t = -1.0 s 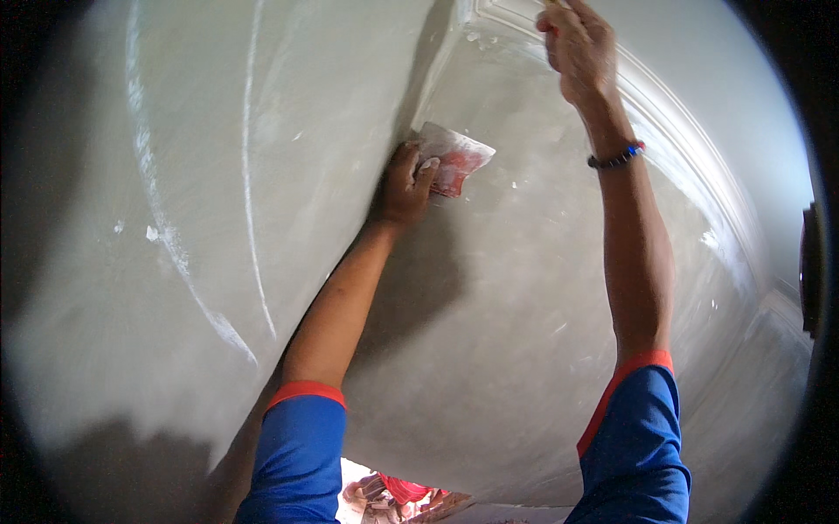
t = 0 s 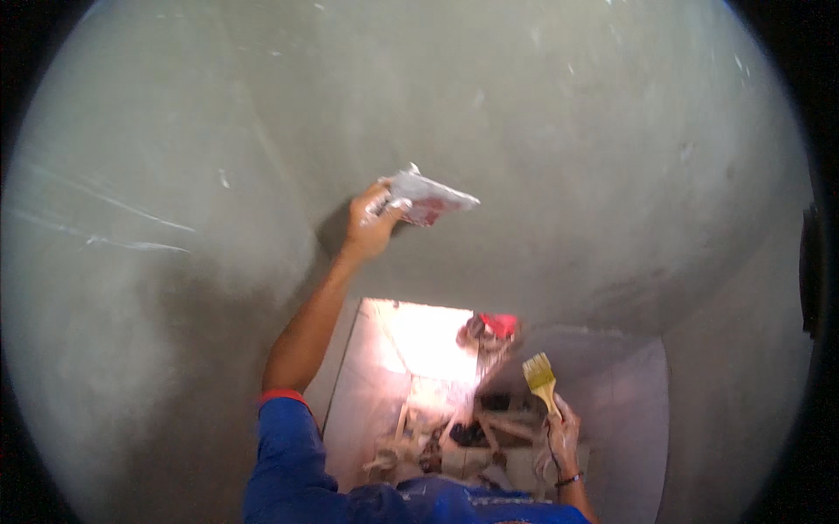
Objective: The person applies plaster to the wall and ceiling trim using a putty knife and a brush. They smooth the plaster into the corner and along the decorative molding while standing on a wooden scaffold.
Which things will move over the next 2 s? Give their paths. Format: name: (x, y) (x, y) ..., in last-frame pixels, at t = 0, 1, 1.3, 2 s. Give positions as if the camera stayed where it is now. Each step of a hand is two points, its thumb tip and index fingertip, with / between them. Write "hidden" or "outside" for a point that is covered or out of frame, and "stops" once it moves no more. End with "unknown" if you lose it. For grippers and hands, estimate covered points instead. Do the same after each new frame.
plaster-covered red putty knife: (427, 198) (484, 433) (472, 441) (499, 436)
yellow paintbrush: (541, 383) (540, 498) (546, 484) hidden
left hand: (404, 200)/(406, 190) (470, 432)/(477, 426) (458, 440)/(463, 434) (483, 436)/(486, 430)
right hand: (553, 414)/(556, 396) (540, 507)/(537, 509) (547, 487)/(544, 490) (545, 446)/(543, 442)

